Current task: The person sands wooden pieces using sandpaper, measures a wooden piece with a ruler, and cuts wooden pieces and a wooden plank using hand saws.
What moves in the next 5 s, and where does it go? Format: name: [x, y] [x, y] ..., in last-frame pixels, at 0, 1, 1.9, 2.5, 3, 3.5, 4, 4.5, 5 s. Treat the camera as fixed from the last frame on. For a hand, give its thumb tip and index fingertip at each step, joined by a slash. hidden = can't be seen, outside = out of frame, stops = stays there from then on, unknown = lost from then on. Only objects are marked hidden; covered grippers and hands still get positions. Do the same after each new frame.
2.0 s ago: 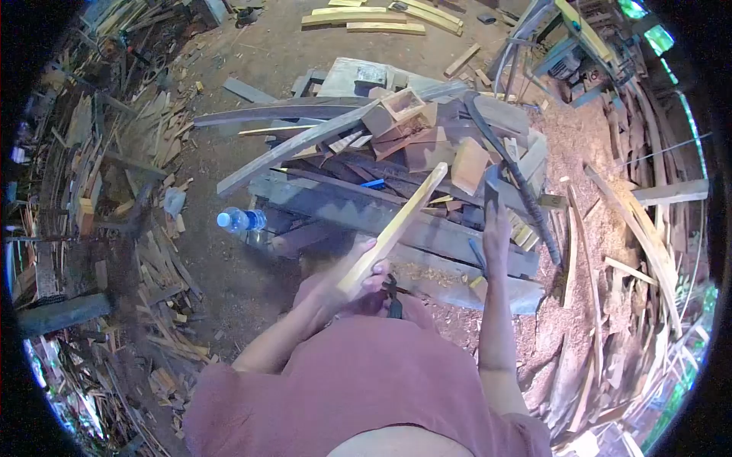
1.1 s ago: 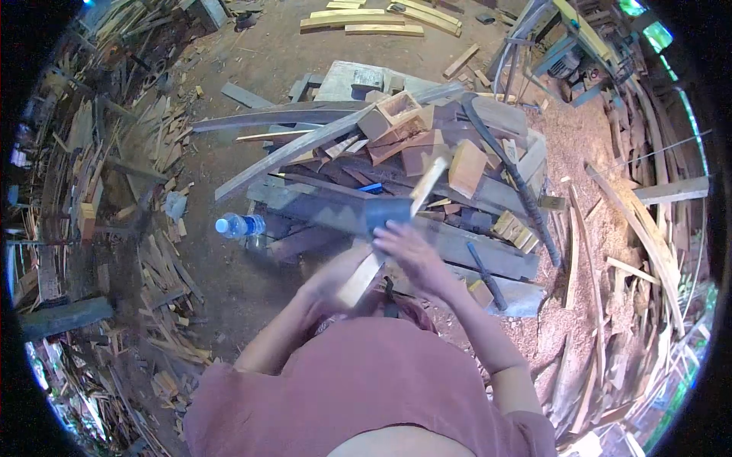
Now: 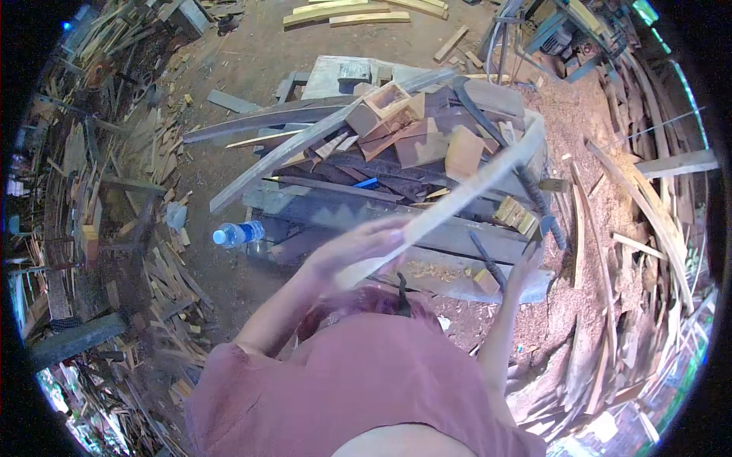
dark sandpaper sheet: [546, 228] [485, 259] [470, 237] [384, 171] [459, 193] [360, 185] [387, 218] [374, 185] [375, 203]
long pale wooden strip: [452, 202] [423, 157] stops
orange-brown wooden strip: [343, 190] hidden [370, 178] [347, 193] [353, 197] [361, 207] [332, 209] [345, 220] [340, 212]
left hand: [402, 237]/[414, 228] [395, 199]/[391, 192] [356, 175]/[355, 158] [325, 185]/[325, 167] [315, 187]/[319, 169] [326, 207]/[323, 195] [285, 204]/[281, 196] [314, 228]/[319, 218] [295, 214]/[302, 201]
right hand: [532, 242]/[539, 241] [487, 269]/[490, 263] [467, 253]/[471, 249] [383, 223]/[376, 190] [454, 210]/[459, 179] [352, 237]/[351, 199] [380, 243]/[378, 224] [385, 244]/[374, 208] [378, 238]/[373, 213]

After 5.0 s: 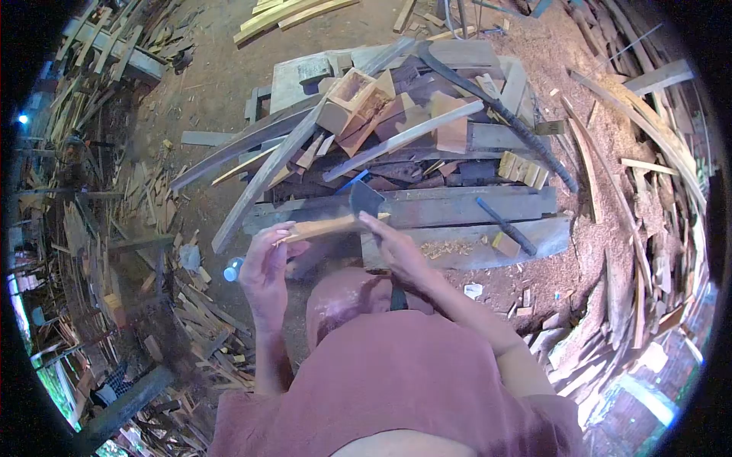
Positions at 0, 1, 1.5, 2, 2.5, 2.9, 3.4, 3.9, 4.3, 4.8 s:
dark sandpaper sheet: [366, 202] [344, 207] [398, 208] [330, 231] [386, 204] [408, 216] [388, 215] [410, 228] [453, 233] [456, 239]
orange-brown wooden strip: [329, 226] [327, 235] [322, 230] [347, 241] [329, 237] [331, 236] [335, 242] [328, 240] [368, 122] [387, 123]
left hand: [282, 246]/[284, 231] [294, 255]/[282, 239] [267, 245]/[266, 232] [311, 265]/[307, 256] [284, 257]/[275, 248] [288, 256]/[279, 233] [304, 263]/[292, 244] [274, 252]/[265, 236] [292, 186]/[300, 176] [341, 171]/[356, 174]
right hand: [379, 237]/[367, 213] [368, 254]/[344, 230] [400, 231]/[389, 217] [374, 274]/[341, 253] [400, 240]/[387, 218] [407, 239]/[402, 224] [391, 243]/[379, 225] [417, 252]/[409, 238] [457, 252]/[458, 245] [460, 259]/[460, 252]

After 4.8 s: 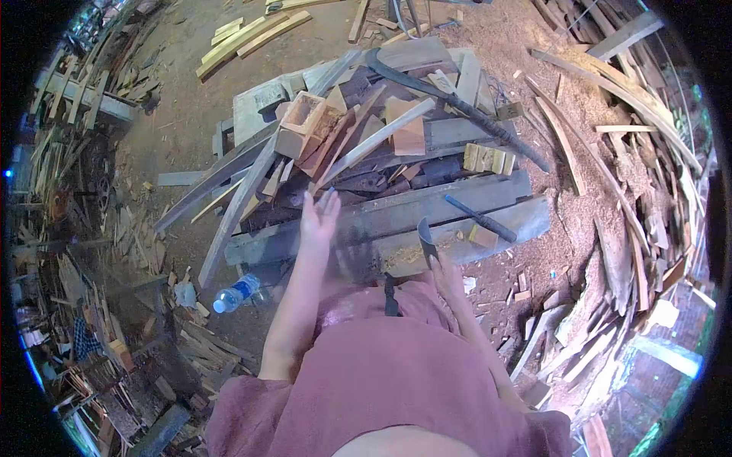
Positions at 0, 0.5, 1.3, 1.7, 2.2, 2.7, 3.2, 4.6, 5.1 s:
dark sandpaper sheet: [427, 241] [444, 243] [513, 192] [472, 173] [392, 197] [421, 186] [394, 207] [356, 206] [384, 181]
angular brown wooden block: [406, 126] [406, 126] [449, 161] [413, 218] [392, 227] [390, 219] [372, 230] [356, 240] [362, 224]
left hand: [305, 193]/[320, 194] [407, 150]/[404, 154] [440, 180]/[446, 180] [409, 239]/[406, 241] [383, 245]/[376, 243] [377, 245]/[370, 245] [364, 240]/[374, 242] [355, 243]/[352, 228] [358, 244]/[352, 232]
right hand: [433, 260]/[433, 253] [452, 263]/[452, 250] [521, 203]/[517, 198] [486, 195]/[474, 181] [411, 222]/[394, 212] [424, 206]/[414, 192] [406, 235]/[390, 218] [376, 240]/[351, 226] [398, 207]/[380, 195]

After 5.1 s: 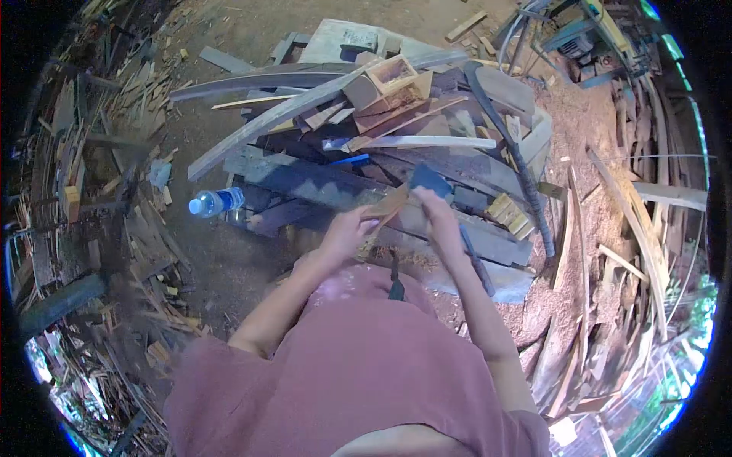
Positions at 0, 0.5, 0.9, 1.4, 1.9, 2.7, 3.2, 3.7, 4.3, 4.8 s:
dark sandpaper sheet: [430, 183] [427, 186] [418, 198] [408, 199] [399, 198] [410, 175] [418, 187] [401, 185] [412, 197] [462, 231]
angular brown wooden block: [389, 208] [377, 213] [380, 217] [371, 214] [362, 203] [384, 209] [376, 214] [380, 219] [373, 183] [435, 119]
left hand: [373, 224]/[373, 210] [363, 212]/[363, 208] [362, 212]/[366, 212] [359, 207]/[366, 210] [346, 199]/[358, 202] [373, 214]/[370, 203] [364, 225]/[359, 212] [384, 231]/[375, 210] [374, 189]/[376, 190] [437, 113]/[430, 111]
right hand: [427, 212]/[419, 192] [427, 211]/[423, 192] [414, 225]/[408, 204] [410, 235]/[401, 213] [406, 243]/[392, 216] [414, 216]/[405, 191] [424, 221]/[418, 198] [404, 223]/[393, 200] [418, 233]/[413, 206] [453, 264]/[456, 244]

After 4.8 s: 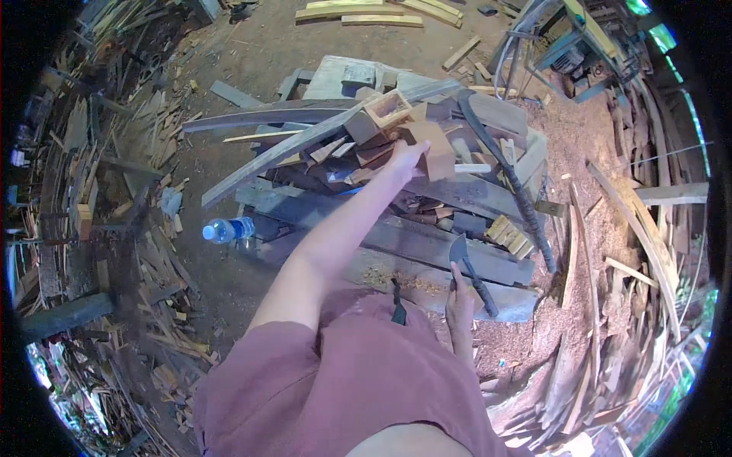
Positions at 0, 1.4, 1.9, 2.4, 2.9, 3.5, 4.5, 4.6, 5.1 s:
dark sandpaper sheet: [459, 252] [484, 269] [506, 285] [473, 275] [477, 274] hidden [494, 278] [491, 276] [416, 204]
long-handled curved machete: [511, 175] [511, 175] [520, 190] [521, 248] [509, 252] stops
flat notched wooden board: [531, 159] [531, 159] [531, 159] [531, 159] [531, 159] [538, 161] [518, 136] [454, 162] [376, 228]
left hand: [430, 143]/[424, 142] [508, 190]/[506, 194] [521, 173]/[512, 170] [528, 256]/[521, 253] [518, 267]/[512, 268] [542, 170]/[542, 151] [534, 141]/[522, 115] [466, 161]/[457, 151] [359, 230]/[356, 218]
right hand: [452, 285]/[454, 265] [483, 301]/[483, 284] [506, 312]/[508, 297] [472, 320]/[473, 304] [475, 315]/[476, 304] [500, 304]/[496, 290] [492, 297]/[493, 284] [493, 294]/[493, 282] [424, 255]/[420, 224]

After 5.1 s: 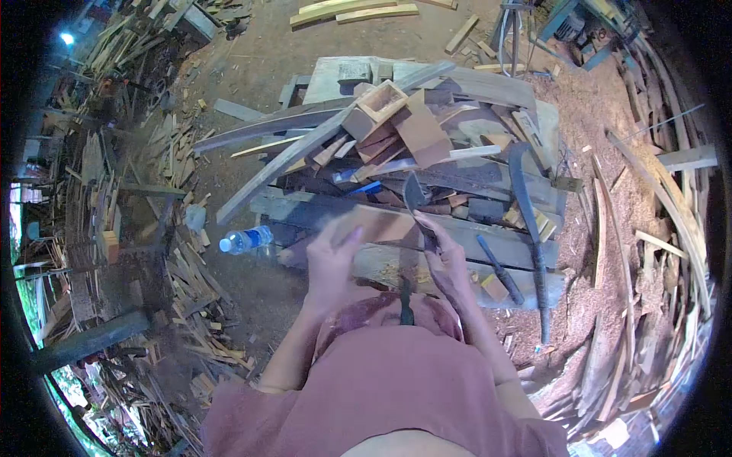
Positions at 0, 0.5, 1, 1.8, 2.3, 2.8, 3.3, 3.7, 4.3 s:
dark sandpaper sheet: [414, 197] [385, 214] [426, 215] [376, 220] [369, 236] [384, 228] [401, 232] [390, 223] [422, 235]
flat notched wooden board: [375, 226] [373, 246] [367, 249] [356, 257] [346, 255] [357, 261] [352, 257] [355, 264] [357, 265]
left hand: [354, 230]/[352, 218] [358, 264]/[356, 248] [355, 268]/[345, 239] [340, 256]/[349, 237] [335, 251]/[339, 232] [342, 256]/[345, 237] [308, 232]/[319, 244] [305, 237]/[324, 240] [308, 251]/[317, 253]
right hand: [429, 248]/[420, 217] [407, 263]/[388, 235] [424, 237]/[416, 219] [383, 258]/[373, 231] [381, 287]/[371, 258] [393, 266]/[385, 244] [406, 263]/[402, 241] [397, 266]/[386, 242] [420, 262]/[415, 244]

